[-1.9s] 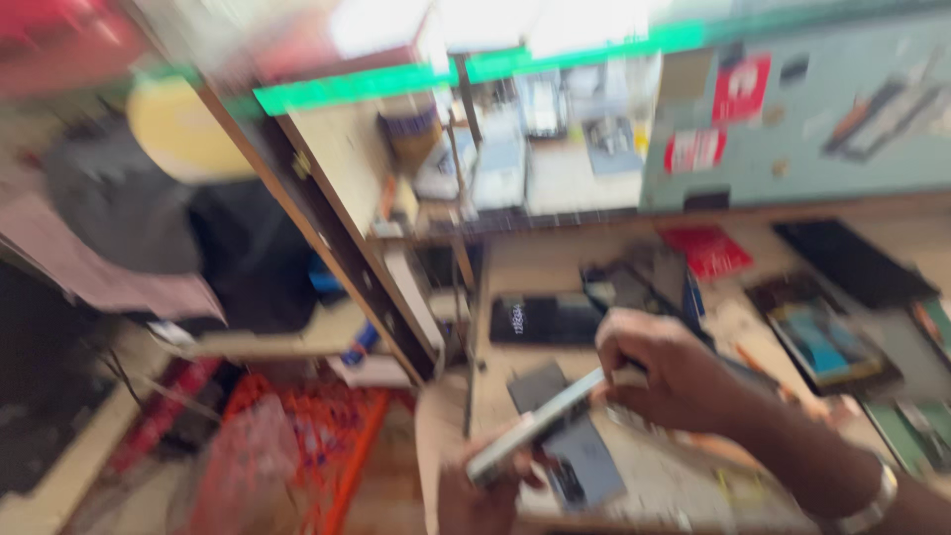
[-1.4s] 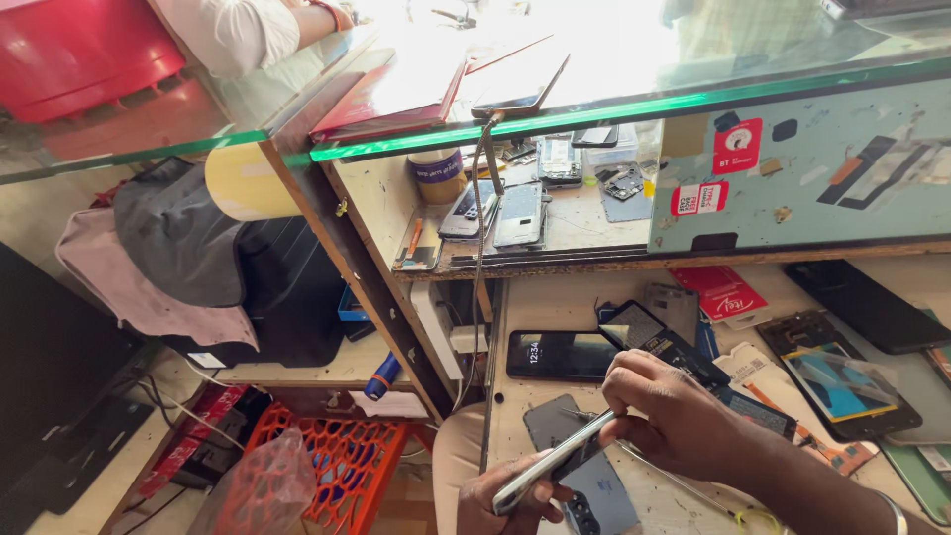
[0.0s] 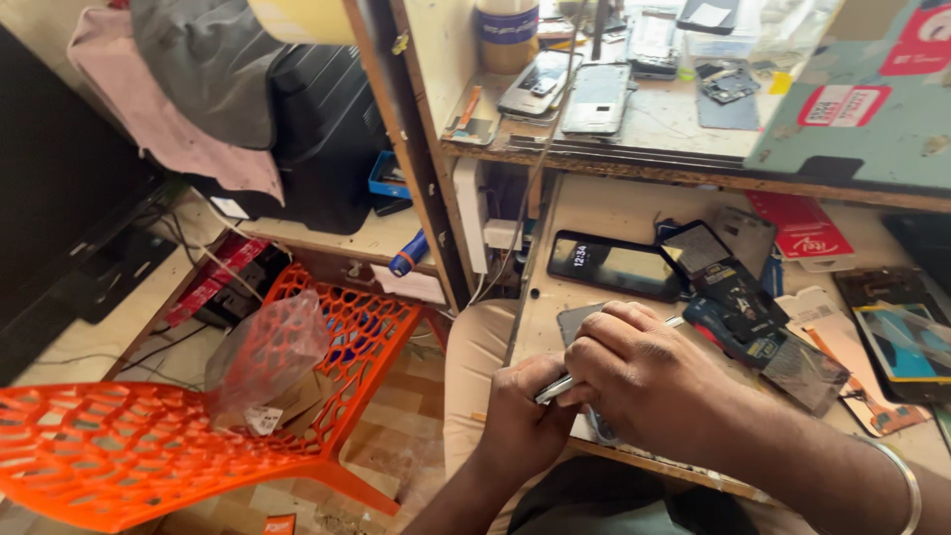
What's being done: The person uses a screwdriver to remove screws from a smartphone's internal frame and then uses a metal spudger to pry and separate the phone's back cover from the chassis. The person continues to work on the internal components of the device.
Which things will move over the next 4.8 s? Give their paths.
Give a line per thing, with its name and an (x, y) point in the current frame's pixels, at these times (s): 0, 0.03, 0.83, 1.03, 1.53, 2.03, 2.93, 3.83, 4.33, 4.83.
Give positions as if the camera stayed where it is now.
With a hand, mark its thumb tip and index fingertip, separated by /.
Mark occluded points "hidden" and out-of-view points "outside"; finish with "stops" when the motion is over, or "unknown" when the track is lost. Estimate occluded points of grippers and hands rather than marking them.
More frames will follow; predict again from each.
opened smartphone with exposed battery: (572, 380) (570, 381) (588, 329) (588, 330) (583, 336) (568, 300) (552, 295) (557, 342) (565, 356) (553, 350)
silver phone inner frame with black plate: (569, 385) (567, 385) (588, 335) (588, 336) (583, 342) (568, 300) (552, 295) (561, 339) (567, 352) (554, 346)
left hand: (587, 385)/(588, 374) (585, 385)/(587, 377) (596, 350)/(586, 346) (591, 351)/(579, 345) (570, 353)/(555, 340) (541, 323)/(546, 303) (574, 350)/(537, 265) (535, 370)/(561, 316) (535, 378)/(566, 322) (510, 352)/(558, 335)
right hand: (574, 404)/(587, 381) (572, 404)/(584, 383) (617, 321)/(646, 305) (610, 325)/(644, 300) (611, 344)/(639, 322) (637, 302)/(658, 287) (589, 382)/(596, 306) (590, 336)/(585, 327) (589, 346)/(590, 334) (596, 313)/(600, 319)

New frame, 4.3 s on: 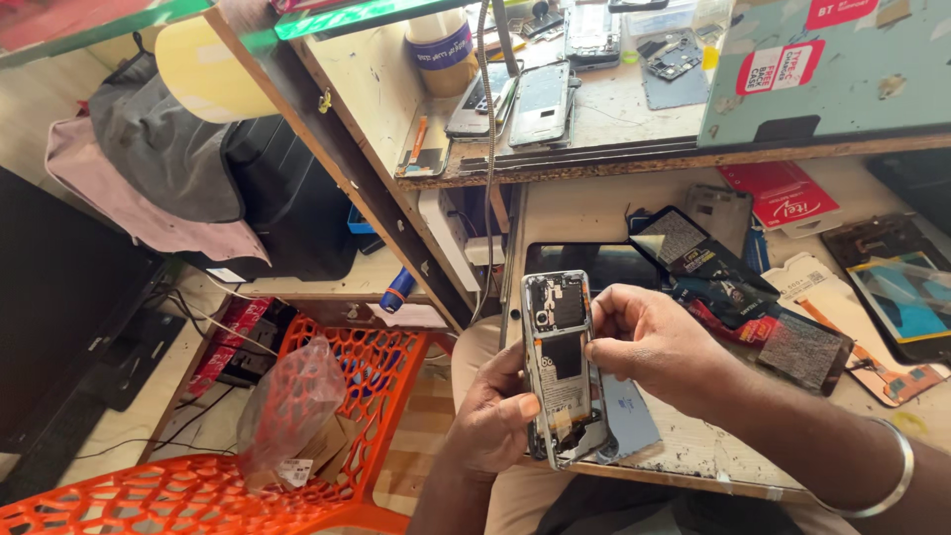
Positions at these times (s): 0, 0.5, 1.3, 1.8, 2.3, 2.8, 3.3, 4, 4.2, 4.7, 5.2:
opened smartphone with exposed battery: (563, 369) (550, 364) (546, 377) (565, 402) (566, 406) (567, 404) (568, 403) (549, 393) (554, 387) (562, 377) (553, 384)
silver phone inner frame with black plate: (565, 364) (550, 360) (548, 373) (569, 396) (571, 399) (570, 397) (572, 396) (551, 387) (556, 381) (564, 371) (555, 379)
left hand: (531, 399)/(559, 332) (506, 376)/(555, 347) (497, 383)/(560, 360) (528, 396)/(577, 370) (531, 389)/(583, 377) (530, 386)/(583, 371) (530, 386)/(583, 371) (503, 365)/(574, 355) (516, 357)/(581, 352) (527, 350)/(579, 337) (515, 357)/(574, 350)
right hand: (587, 353)/(586, 340) (587, 319)/(594, 322) (586, 328)/(596, 308) (592, 311)/(590, 302) (588, 310)/(593, 301) (593, 308)/(591, 305) (594, 306)/(594, 302) (775, 436)/(749, 422) (763, 419)/(740, 387) (774, 429)/(756, 372) (792, 455)/(766, 414)

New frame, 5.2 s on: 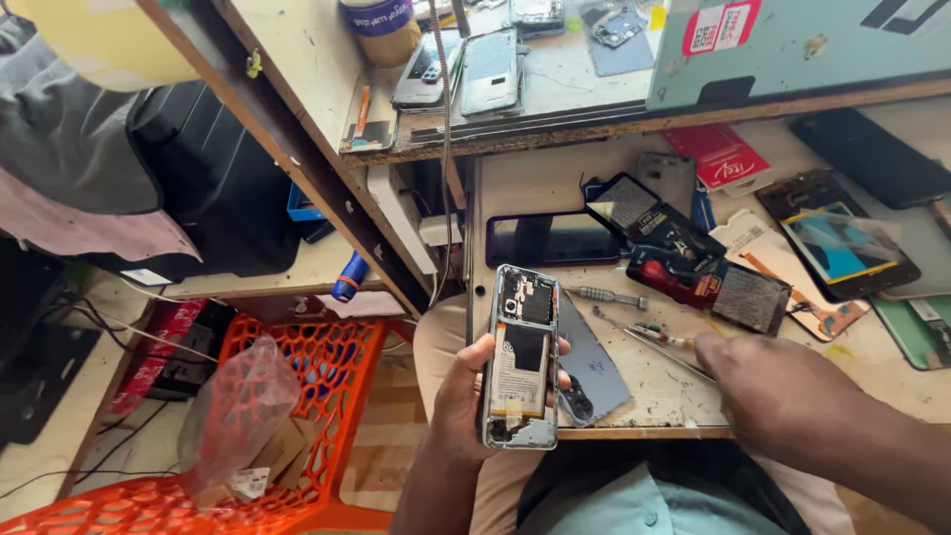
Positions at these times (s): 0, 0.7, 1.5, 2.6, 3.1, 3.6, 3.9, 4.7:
opened smartphone with exposed battery: (522, 358) (543, 413) (554, 425) (573, 432) (562, 428) (569, 404) (552, 382) (553, 439)
silver phone inner frame with black plate: (523, 352) (548, 405) (558, 420) (577, 427) (566, 422) (573, 399) (553, 375) (559, 434)
thin metal spudger: (676, 357) (735, 313) (678, 329) (674, 275) (710, 297) (688, 322) (631, 369) (648, 255)
left hand: (482, 335)/(539, 322) (506, 362)/(571, 357) (515, 378)/(595, 375) (542, 388)/(608, 373) (529, 372)/(599, 367) (521, 374)/(590, 370) (518, 361)/(563, 333) (533, 380)/(598, 402)
right hand: (738, 399)/(713, 364) (618, 339)/(616, 326) (598, 355)/(601, 347) (615, 348)/(622, 336) (620, 349)/(627, 334) (592, 356)/(599, 346) (572, 348)/(579, 332) (598, 349)/(600, 337)

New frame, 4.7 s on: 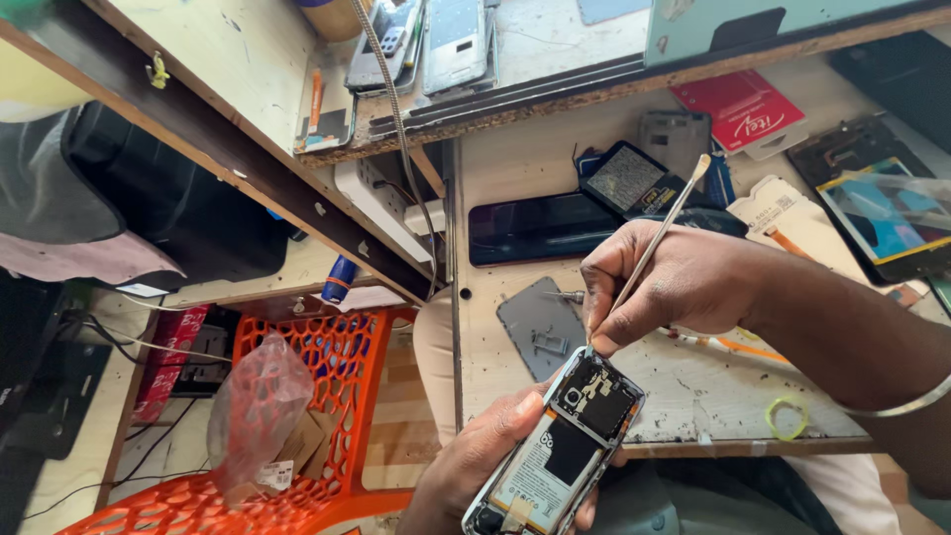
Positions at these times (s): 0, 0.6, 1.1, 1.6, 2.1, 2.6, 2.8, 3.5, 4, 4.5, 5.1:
opened smartphone with exposed battery: (557, 450) (546, 428) (508, 392) (518, 392) stops
silver phone inner frame with black plate: (563, 444) (550, 422) (510, 384) (519, 384) stops
thin metal spudger: (651, 250) (716, 273) (719, 371) (665, 367) stops
small silver precision screwdriver: (572, 297) (572, 297) (572, 297) (572, 276) (551, 305) (545, 309) (535, 313) (519, 316) (506, 323) (518, 327) (528, 323)
left hand: (531, 391)/(606, 403) (508, 378)/(593, 384) (452, 349)/(542, 340) (470, 348)/(557, 347) (466, 357)/(539, 340) (474, 353)/(554, 359) (473, 357)/(552, 365) (479, 357)/(552, 372) (474, 361)/(545, 364) (476, 354)/(553, 372) (474, 351)/(553, 364)
right hand: (602, 350)/(604, 334) (629, 360)/(610, 335) (770, 407)/(799, 392) (608, 288)/(599, 263) (603, 315)/(578, 283) (591, 321)/(571, 294) (580, 326)/(554, 297) (566, 342)/(552, 316) (561, 341)/(532, 305) (552, 348)/(545, 305) (575, 329)/(565, 300)

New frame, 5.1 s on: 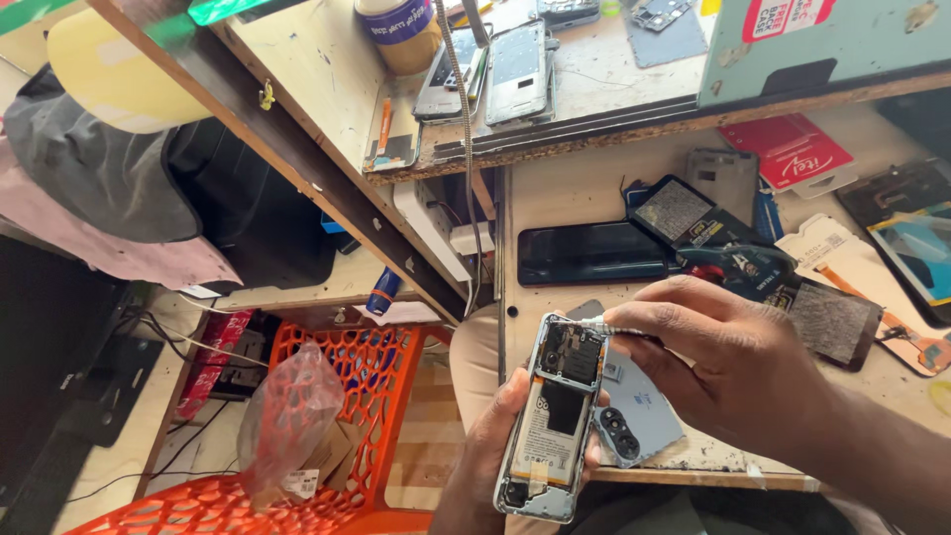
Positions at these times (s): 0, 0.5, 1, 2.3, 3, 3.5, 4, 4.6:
opened smartphone with exposed battery: (551, 418) (556, 423) (561, 397) (545, 417) (552, 415) (548, 415) (543, 412) (530, 411)
silver phone inner frame with black plate: (554, 410) (559, 415) (563, 393) (548, 409) (553, 407) (551, 407) (545, 403) (535, 402)
small silver precision screwdriver: (597, 327) (613, 244) (550, 287) (609, 297) (591, 325) (605, 324) (620, 322) (623, 335)
left hand: (513, 368)/(590, 387) (518, 374)/(586, 368) (525, 366)/(583, 359) (501, 373)/(582, 377) (516, 368)/(590, 388) (512, 368)/(582, 389) (503, 365)/(589, 386) (488, 346)/(585, 344)
right hand: (619, 349)/(611, 320) (641, 287)/(611, 275) (589, 346)/(578, 325) (643, 318)/(610, 289) (609, 353)/(595, 314) (593, 366)/(588, 297) (649, 340)/(622, 334) (648, 362)/(639, 354)

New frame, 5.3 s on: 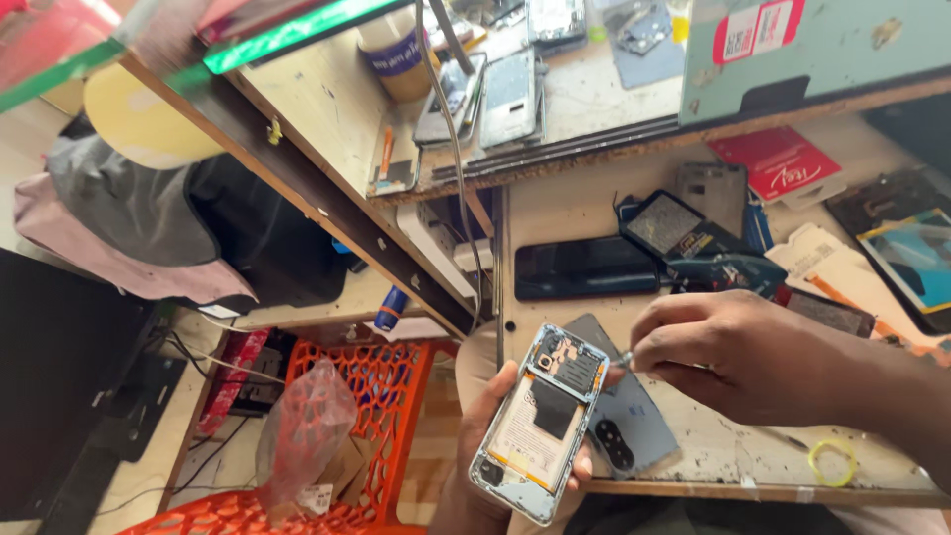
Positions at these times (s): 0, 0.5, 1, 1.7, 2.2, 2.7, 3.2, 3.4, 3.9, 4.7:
opened smartphone with exposed battery: (538, 424) (536, 400) (555, 361) (571, 363) (593, 409) (531, 398) (523, 399) (523, 397) (566, 402) (531, 388)
silver phone inner frame with black plate: (542, 415) (541, 393) (556, 357) (571, 357) (647, 376) (673, 348) (637, 388) (624, 393) (646, 432) (646, 432)
small silver precision screwdriver: (623, 361) hidden hidden hidden hidden hidden hidden hidden hidden (675, 344)
left hand: (505, 357)/(606, 368) (501, 357)/(586, 366) unknown
right hand: (652, 381)/(634, 372) (655, 344)/(645, 337) (579, 382)/(561, 317) (553, 359)/(572, 324) (573, 334)/(595, 316) (607, 348)/(619, 285) (590, 379)/(608, 313) (584, 371)/(605, 310) (589, 377)/(589, 357) (585, 452)/(571, 412)

